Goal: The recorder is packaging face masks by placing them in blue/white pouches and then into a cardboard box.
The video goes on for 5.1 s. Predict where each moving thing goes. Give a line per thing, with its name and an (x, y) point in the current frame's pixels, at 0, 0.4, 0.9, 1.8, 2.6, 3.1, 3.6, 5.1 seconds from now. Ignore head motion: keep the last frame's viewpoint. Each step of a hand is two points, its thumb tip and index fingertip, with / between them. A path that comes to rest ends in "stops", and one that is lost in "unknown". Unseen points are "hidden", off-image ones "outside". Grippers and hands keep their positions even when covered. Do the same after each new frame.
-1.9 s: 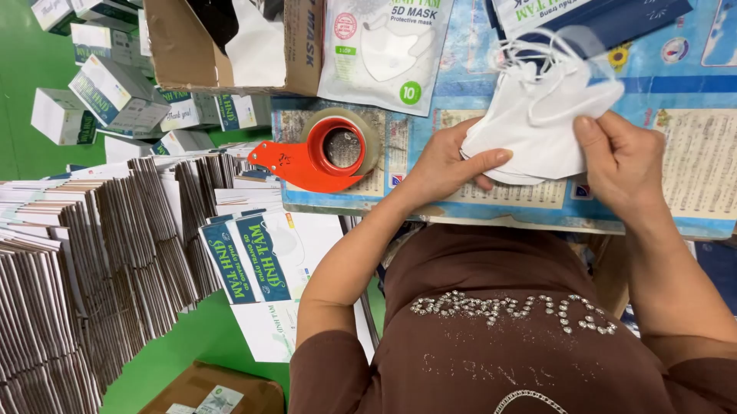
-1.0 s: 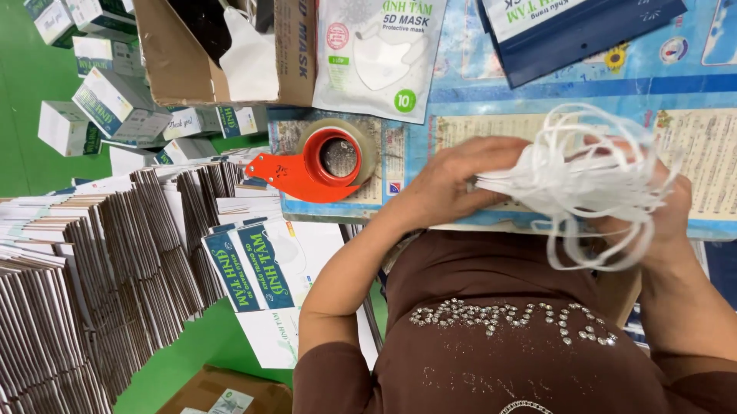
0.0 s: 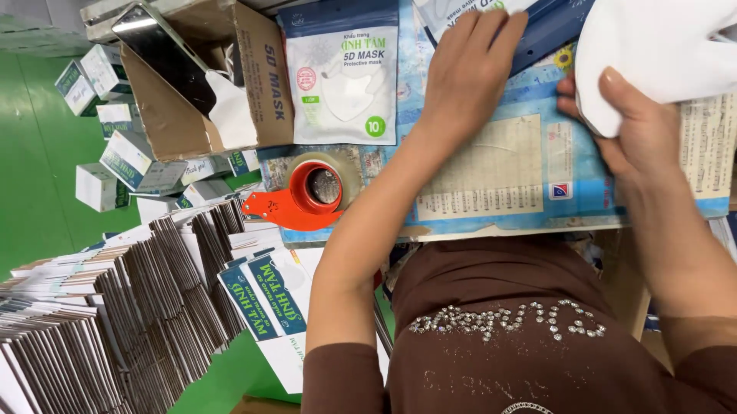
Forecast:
stack of white face masks: (656, 55) (657, 49) (616, 25) (586, 189) hidden hidden hidden hidden
blue and white mask pouch: (507, 23) outside (482, 15) (518, 159) (543, 221) (544, 231) (506, 200) (371, 260)
left hand: (509, 47)/(519, 13) (526, 33)/(527, 29) (525, 67)/(525, 55) (564, 243)/(551, 212) (538, 214)/(563, 167) (556, 223)/(541, 222) (530, 225)/(530, 208) (275, 271)/(246, 264)
right hand: (601, 75)/(590, 58) (602, 73)/(594, 52) (560, 70)/(559, 40) (595, 167)/(575, 164) (557, 200)/(555, 191) (534, 214)/(528, 123) (552, 197)/(549, 182) unknown

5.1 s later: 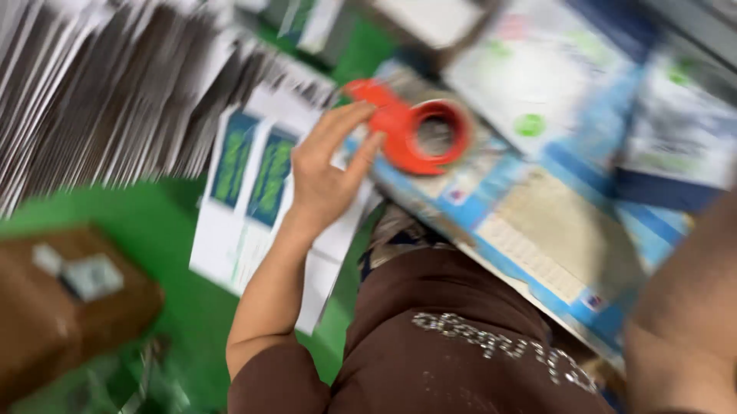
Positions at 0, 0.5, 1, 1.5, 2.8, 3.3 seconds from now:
white printed cardboard mask box: (263, 207) (335, 221) (313, 239) (235, 270) (313, 268) (284, 284)
left hand: (381, 139)/(369, 105) (286, 207)/(244, 194) (239, 234)/(228, 223) (247, 263)/(221, 246) (280, 300)/(283, 249) (310, 289)/(301, 258)

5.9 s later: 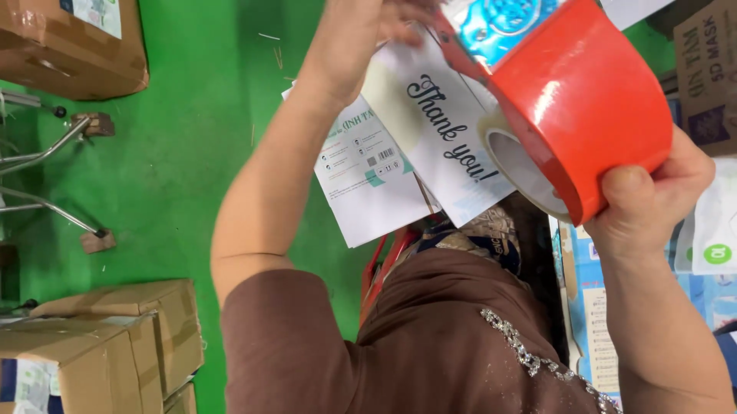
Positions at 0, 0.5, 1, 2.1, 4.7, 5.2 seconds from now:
white printed cardboard mask box: (449, 127) (445, 131) (447, 118) (455, 72) outside outside
red tape dispenser: (564, 98) (562, 109) (497, 55) hidden outside outside
left hand: outside outside/(428, 11) (392, 5)/(390, 16) (366, 31)/(368, 13) outside outside
right hand: (622, 170)/(603, 133) (611, 177)/(615, 107) (508, 32)/outside unknown

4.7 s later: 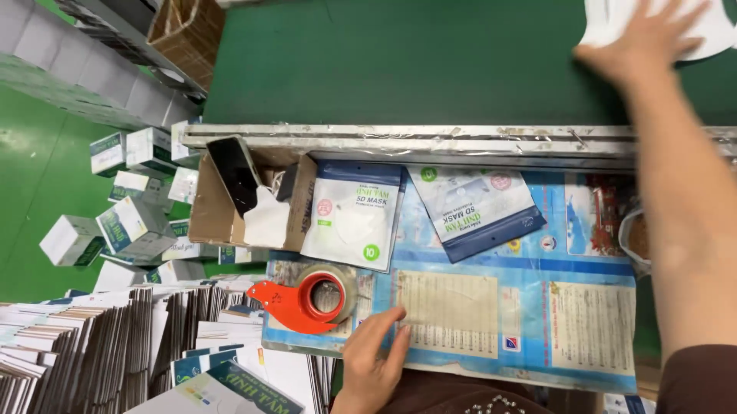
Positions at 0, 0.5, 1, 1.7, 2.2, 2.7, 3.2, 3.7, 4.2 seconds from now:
stack of white face masks: (656, 25) (520, 77) (471, 294) (509, 365) (564, 276) (548, 274) (523, 251) (567, 281) (524, 291)
blue and white mask pouch: (478, 209) (478, 209) (478, 209) (478, 209) (469, 208) (463, 198) (458, 214) (490, 225) (481, 267)
left hand: (404, 327)/(396, 308) (447, 259)/(419, 215) (465, 327)/(465, 289) (473, 356)/(486, 350) (474, 251)/(477, 246) (479, 244)/(481, 241) (459, 255)/(464, 243) (494, 293)/(496, 281) (513, 324)/(506, 301)
right hand: (564, 65)/outside (536, 110)/(536, 82) (485, 325)/(487, 284) (504, 327)/(505, 298) (526, 283)/(527, 264) (521, 283)/(525, 267) (497, 269)/(503, 246) (521, 290)/(524, 270) (509, 302)/(506, 289)

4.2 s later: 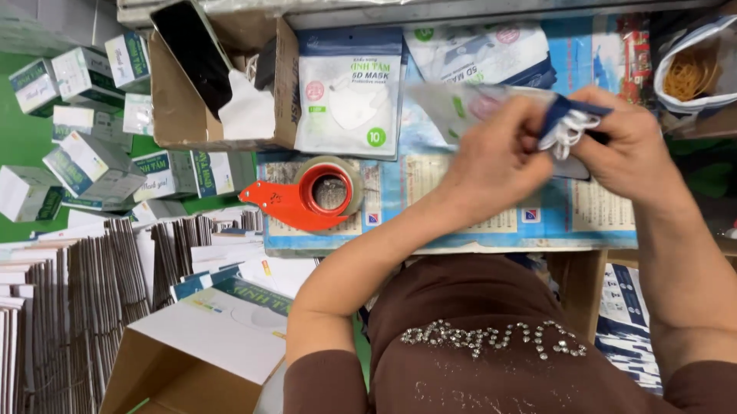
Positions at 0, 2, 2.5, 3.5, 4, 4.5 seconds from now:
blue and white mask pouch: (507, 124) (360, 101) (352, 102) stops
left hand: (557, 160)/(549, 136) (337, 71)/(320, 48) (457, 119)/(443, 89) (454, 117)/(437, 102) (454, 115)/(439, 99) (447, 119)/(433, 105)

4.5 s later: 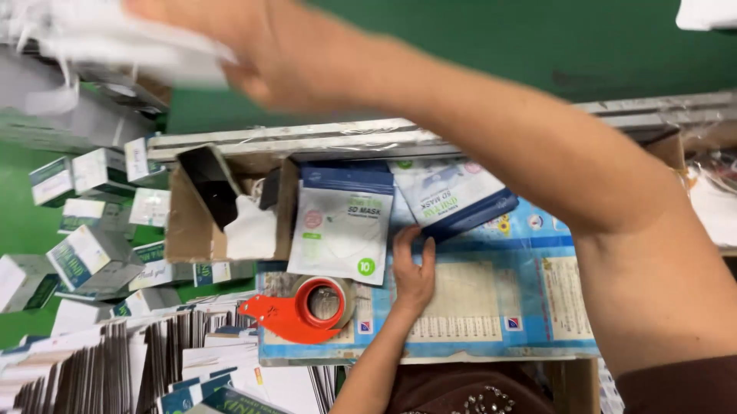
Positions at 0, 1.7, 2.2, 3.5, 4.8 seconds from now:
stack of white face masks: (708, 14) (558, 289) (509, 338) hidden (552, 278)
blue and white mask pouch: (453, 195) (453, 195) (453, 195) (468, 183) (485, 229)
left hand: (430, 241)/(418, 229) (491, 347)/(513, 292) (502, 337)/(508, 312) (474, 221)/(475, 215) (501, 254)/(499, 248)
right hand: (247, 60)/(153, 8) (565, 331)/(574, 307) (517, 330)/(517, 302) unknown

